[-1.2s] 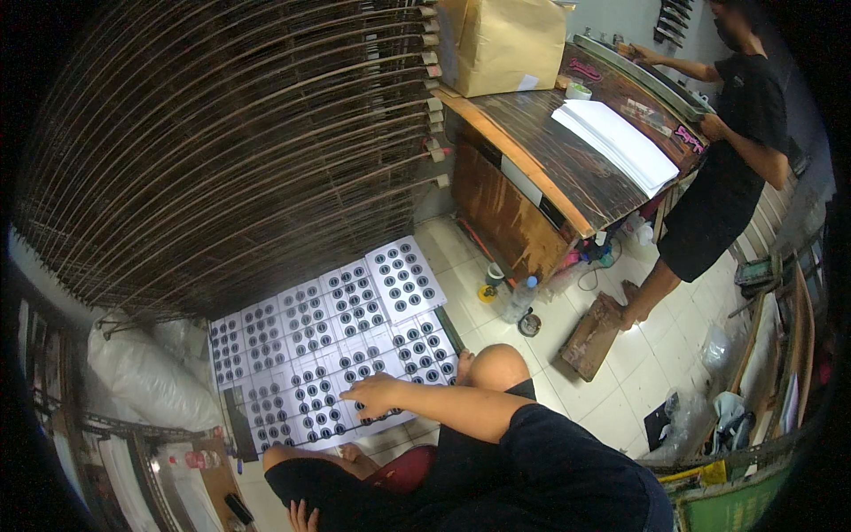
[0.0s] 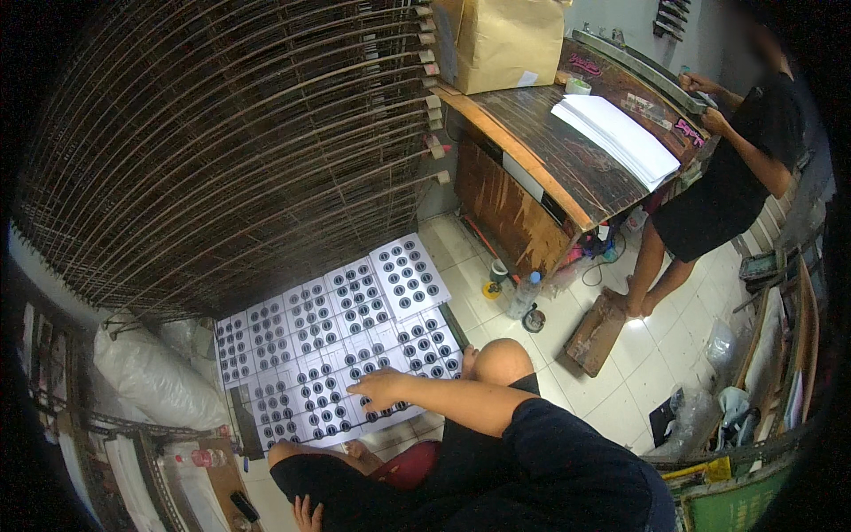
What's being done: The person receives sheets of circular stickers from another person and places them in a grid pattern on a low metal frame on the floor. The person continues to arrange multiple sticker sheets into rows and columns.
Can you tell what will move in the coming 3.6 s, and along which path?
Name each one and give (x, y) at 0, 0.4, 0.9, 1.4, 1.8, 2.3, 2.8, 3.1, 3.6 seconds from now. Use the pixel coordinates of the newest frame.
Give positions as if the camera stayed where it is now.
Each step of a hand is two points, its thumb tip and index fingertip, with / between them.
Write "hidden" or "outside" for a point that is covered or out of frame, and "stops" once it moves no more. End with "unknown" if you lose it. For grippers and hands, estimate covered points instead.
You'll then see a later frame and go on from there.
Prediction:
white sheet of round black stickers: hidden hidden hidden hidden (618, 149) (500, 254) (383, 330) (350, 333) (354, 296)
left hand: outside/(320, 503) outside/(320, 503) outside/(321, 504) outside/(321, 502) (350, 530)/(325, 500) (431, 440)/(400, 400) (386, 405)/(377, 393) (355, 379)/(343, 378) (358, 329)/(347, 333)
right hand: (368, 409)/(349, 390) (366, 407)/(347, 385) (617, 211)/(577, 194) (701, 179)/(667, 183) (640, 177)/(641, 167) (532, 346)/(556, 316) (458, 429)/(455, 400) (532, 399)/(536, 374) (552, 399)/(554, 375)

